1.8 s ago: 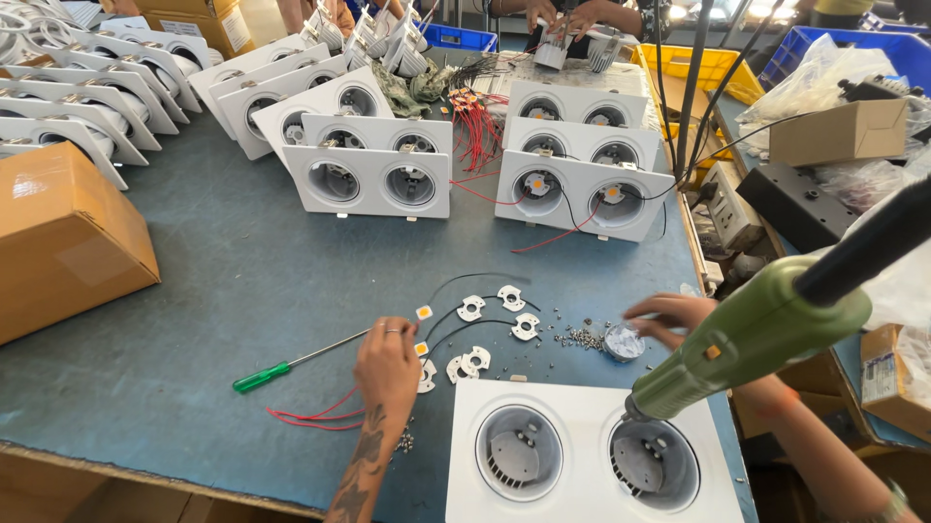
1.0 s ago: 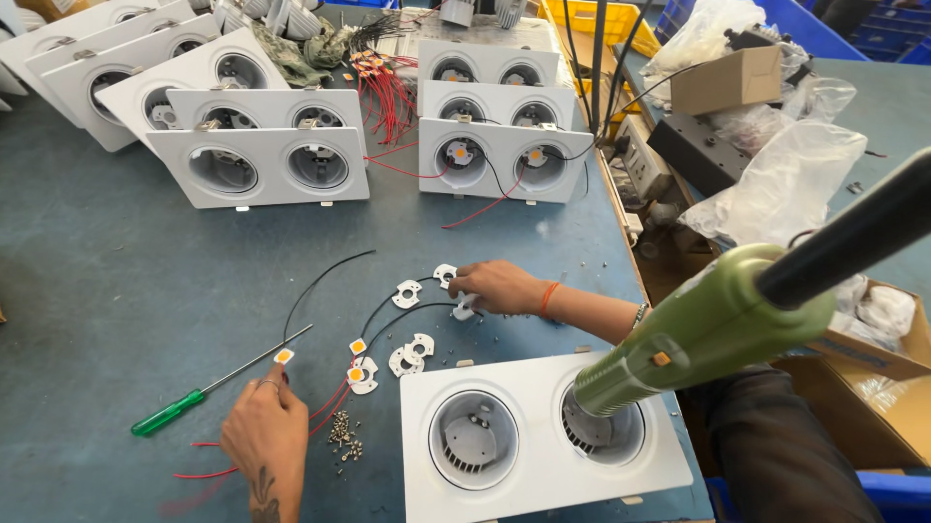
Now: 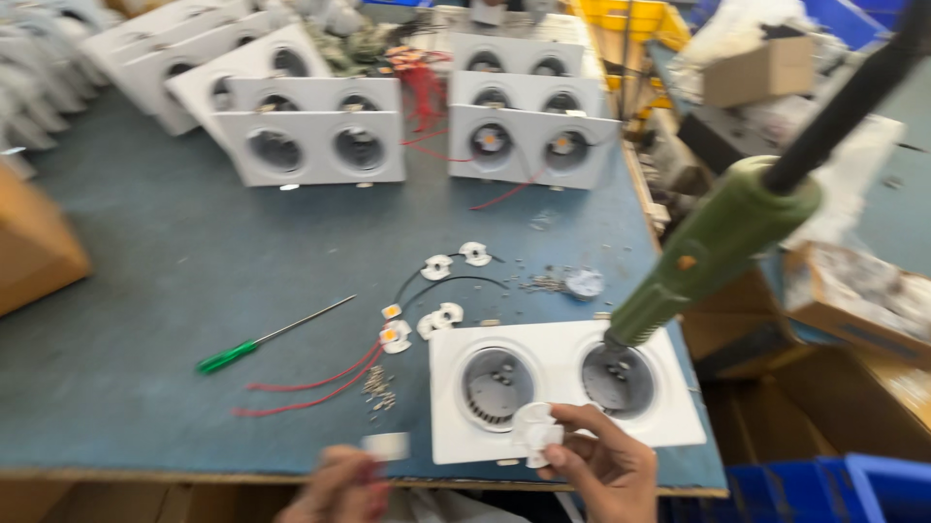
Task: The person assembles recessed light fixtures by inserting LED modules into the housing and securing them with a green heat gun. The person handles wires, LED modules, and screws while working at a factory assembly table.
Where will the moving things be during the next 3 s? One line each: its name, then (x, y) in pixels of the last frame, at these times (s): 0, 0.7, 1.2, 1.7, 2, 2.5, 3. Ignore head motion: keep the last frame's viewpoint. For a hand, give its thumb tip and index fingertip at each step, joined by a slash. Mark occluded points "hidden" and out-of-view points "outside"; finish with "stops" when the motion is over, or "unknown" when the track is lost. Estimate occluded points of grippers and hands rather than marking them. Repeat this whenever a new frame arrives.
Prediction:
LED chip with red and black wires: (386, 446) (447, 445) (448, 442) (452, 450) (452, 447) (460, 454) (463, 452)
round white plastic LED holder: (537, 433) (441, 445) (444, 441) (448, 449) (447, 444) (459, 452) (462, 449)
left hand: (381, 464)/(389, 453) (434, 453)/(435, 437) (421, 446)/(435, 433) (426, 449)/(437, 442) (438, 460)/(434, 442) (448, 469)/(447, 451) (447, 471)/(450, 453)
right hand: (556, 449)/(558, 414) (467, 451)/(460, 425) (465, 438)/(468, 426) (465, 440)/(471, 430) (466, 439)/(473, 424) (467, 451)/(463, 430) (469, 448)/(467, 425)

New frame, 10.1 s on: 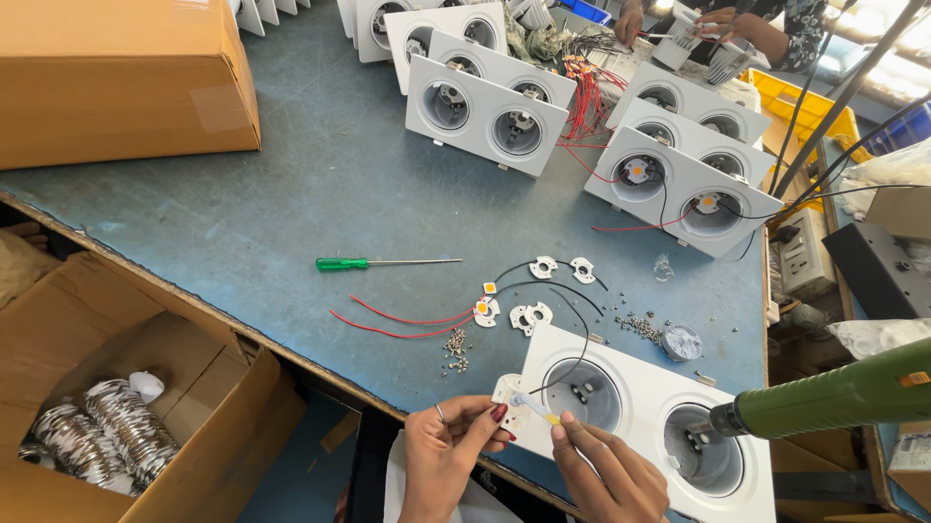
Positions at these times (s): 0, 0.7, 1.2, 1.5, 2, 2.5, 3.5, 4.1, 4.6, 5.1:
LED chip with red and black wires: (515, 400) (515, 400) (512, 401) (514, 402) (517, 403) (521, 404) (386, 357) hidden hidden outside
round white plastic LED holder: (512, 398) (512, 399) (509, 400) (511, 401) (516, 401) (520, 402) (386, 357) hidden hidden outside
small flat paste applicator: (541, 411) (539, 416) (531, 422) (536, 418) (539, 419) (546, 415) (886, 383) hidden hidden hidden
left hand: (496, 409)/(502, 401) (498, 409)/(504, 402) (496, 408)/(501, 402) (497, 410)/(503, 404) (500, 412)/(505, 406) (502, 412)/(506, 404) (383, 368)/(389, 359) unknown
right hand: (564, 441)/(559, 426) (560, 445)/(561, 436) (551, 452)/(554, 448) (563, 442)/(561, 435) (569, 440)/(565, 430) (580, 428)/(571, 422) (902, 426)/(897, 408) (710, 359)/(712, 356) (873, 511)/(884, 514) outside

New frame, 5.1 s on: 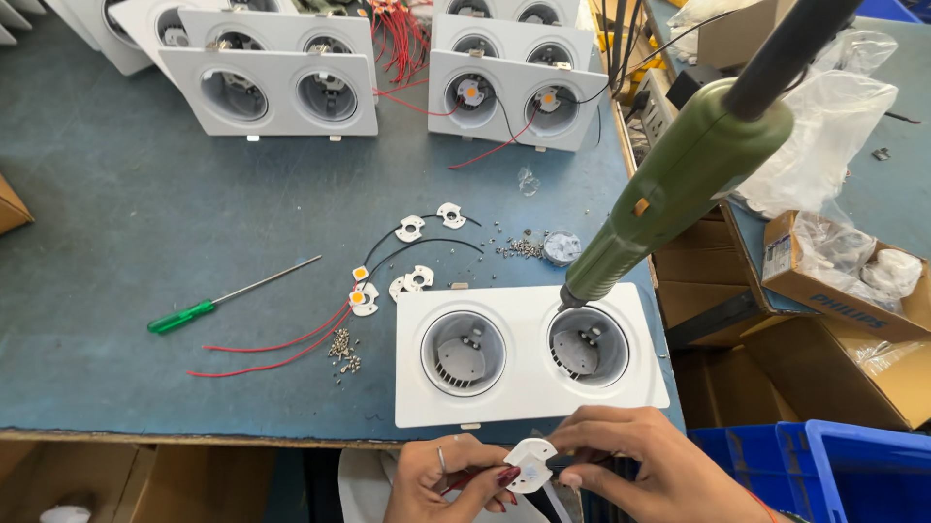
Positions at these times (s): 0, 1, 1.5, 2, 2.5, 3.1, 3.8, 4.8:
LED chip with red and black wires: (529, 466) (513, 477) (504, 482) (590, 376) (589, 347) stops
round white plastic LED holder: (529, 466) (510, 468) (499, 470) (586, 369) (593, 351) stops
left hand: (498, 473)/(512, 457) (487, 515)/(498, 505) (470, 492)/(456, 489) (565, 403)/(568, 389) (562, 370)/(570, 353) (563, 367)/(562, 357) (554, 374)/(543, 375) (602, 425)/(578, 371)
right hand: (562, 483)/(546, 456) (555, 518)/(539, 510) (557, 494)/(531, 476) (643, 377)/(601, 371) (645, 360)/(601, 346) (638, 374)/(603, 356) (630, 376)/(603, 357) (625, 382)/(605, 356)

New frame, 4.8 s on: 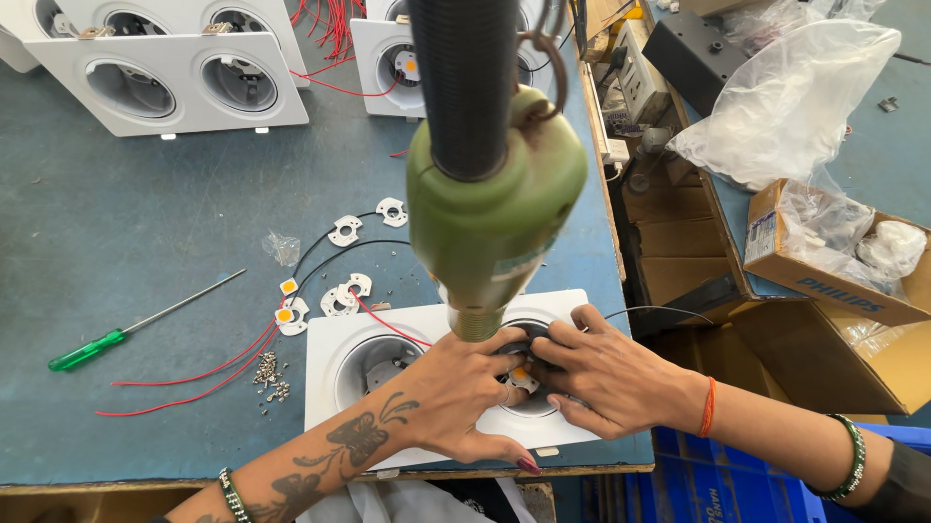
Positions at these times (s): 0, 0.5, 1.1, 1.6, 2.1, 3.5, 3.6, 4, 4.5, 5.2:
small metal screw: hidden hidden hidden hidden hidden hidden (646, 377) (745, 364) hidden hidden
left hand: (523, 462)/(509, 394) (511, 473)/(486, 396) (511, 472)/(489, 395) (511, 470)/(492, 396) (516, 464)/(507, 390) (527, 454)/(514, 387) (525, 455)/(513, 388) (523, 456)/(516, 385) (514, 459)/(507, 388) (509, 455)/(492, 387)
right hand: (558, 408)/(544, 374) (552, 413)/(540, 379) (545, 416)/(536, 383) (578, 371)/(548, 344) (765, 308)/(745, 275) (628, 383)/(631, 374) (645, 382)/(648, 375) (752, 373)/(761, 350) (554, 387)/(538, 372) (536, 379)/(530, 381)

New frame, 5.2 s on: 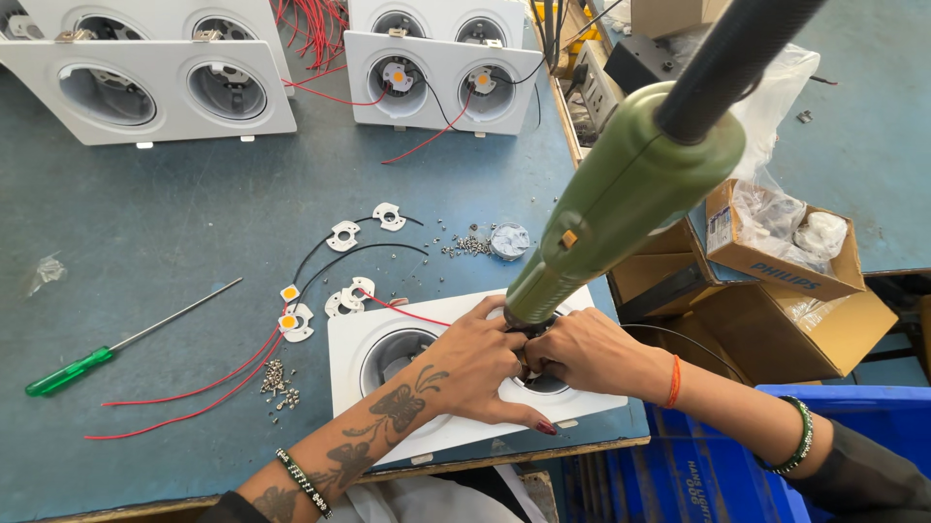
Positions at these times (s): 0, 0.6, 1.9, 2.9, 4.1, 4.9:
right hand: (549, 368)/(544, 370) (541, 364)/(537, 367) (547, 361)/(556, 358) (577, 368)/(545, 369) (571, 390)/(555, 379) (581, 336)/(577, 238)

